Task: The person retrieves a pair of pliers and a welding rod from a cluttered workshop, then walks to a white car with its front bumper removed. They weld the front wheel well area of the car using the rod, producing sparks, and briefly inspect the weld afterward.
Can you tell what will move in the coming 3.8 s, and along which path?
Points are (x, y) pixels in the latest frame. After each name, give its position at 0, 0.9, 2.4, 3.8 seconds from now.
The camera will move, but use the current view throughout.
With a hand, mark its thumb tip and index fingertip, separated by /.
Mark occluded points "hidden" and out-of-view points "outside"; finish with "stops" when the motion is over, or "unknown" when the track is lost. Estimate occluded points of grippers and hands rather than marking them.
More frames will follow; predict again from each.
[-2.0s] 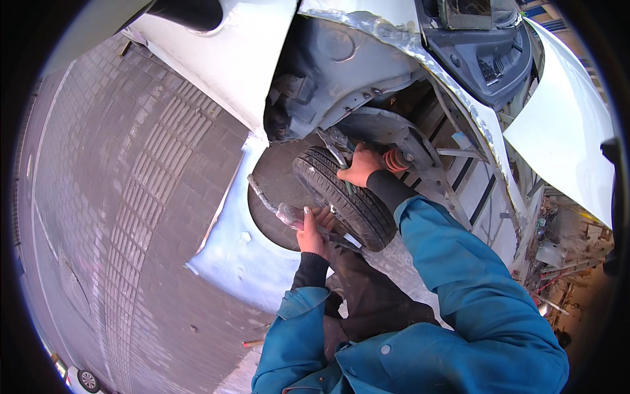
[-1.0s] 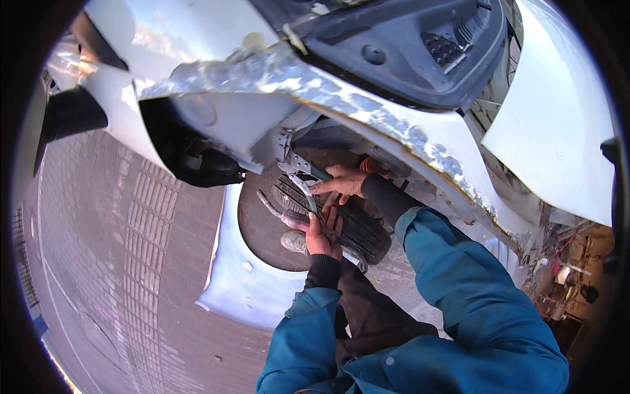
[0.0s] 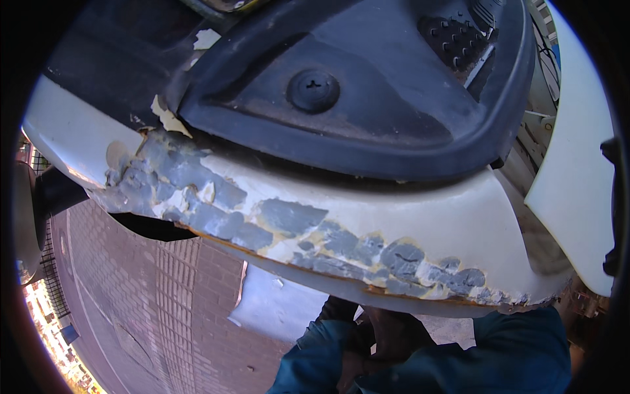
welding torch: hidden (319, 249) (327, 240) (337, 236)
left hand: (339, 248)/(349, 243) (340, 244)/(343, 233) (348, 241)/(358, 235) (359, 240)/(366, 234)
right hand: (363, 220)/(336, 234) (339, 220)/(322, 227) (352, 213)/(329, 224) (350, 221)/(336, 225)

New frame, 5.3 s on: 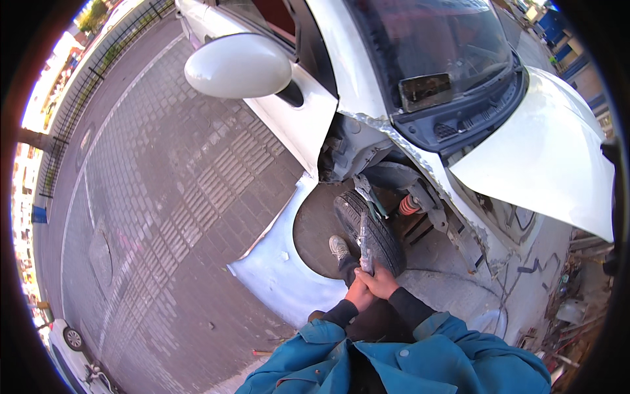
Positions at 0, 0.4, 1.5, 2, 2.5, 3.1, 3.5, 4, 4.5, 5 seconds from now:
welding torch: (366, 248) (387, 241) (342, 260) (305, 280) (320, 231) (336, 200) (345, 196) stops
left hand: (377, 284)/(377, 269) (314, 260)/(316, 244) (386, 51)/(393, 33) (395, 56)/(399, 34) (405, 58)/(400, 37) (400, 53)/(395, 32) stops
right hand: (358, 272)/(363, 260) (382, 260)/(391, 257) (326, 265)/(340, 279) (287, 273)/(304, 288) (306, 231)/(322, 241) (324, 204)/(333, 211) (333, 203)/(339, 209) stops

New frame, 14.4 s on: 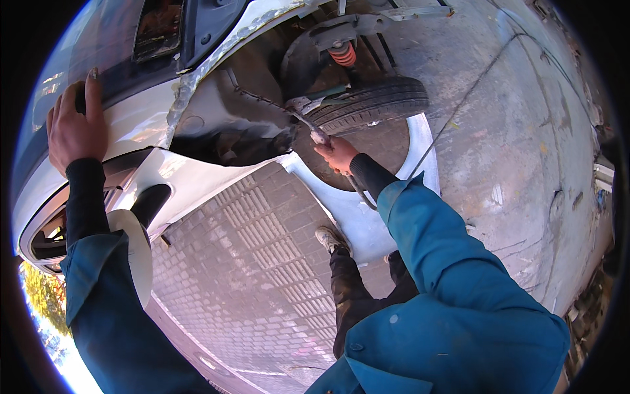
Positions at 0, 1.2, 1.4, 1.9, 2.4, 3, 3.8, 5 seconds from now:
right hand: (314, 149)/(322, 154) (316, 138)/(323, 150) stops

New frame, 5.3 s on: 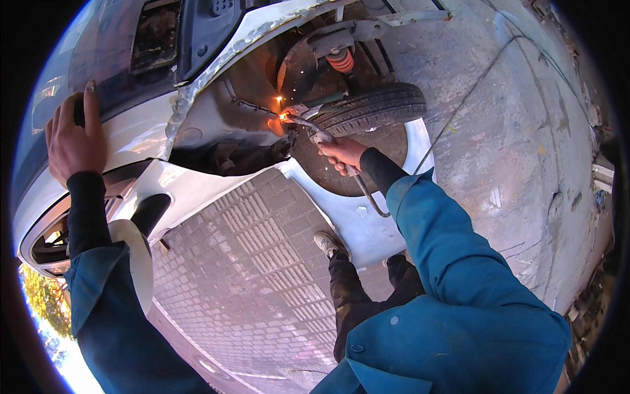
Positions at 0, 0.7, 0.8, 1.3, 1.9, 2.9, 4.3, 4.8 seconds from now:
welding torch: (322, 136) (309, 162) (305, 159) (299, 150) (296, 148) stops
left hand: (90, 92)/(76, 97) (99, 84)/(82, 91) stops
right hand: (318, 145)/(324, 156) (309, 181)/(318, 175) (306, 179)/(314, 171) (301, 170)/(307, 157) (298, 169)/(307, 159) stops

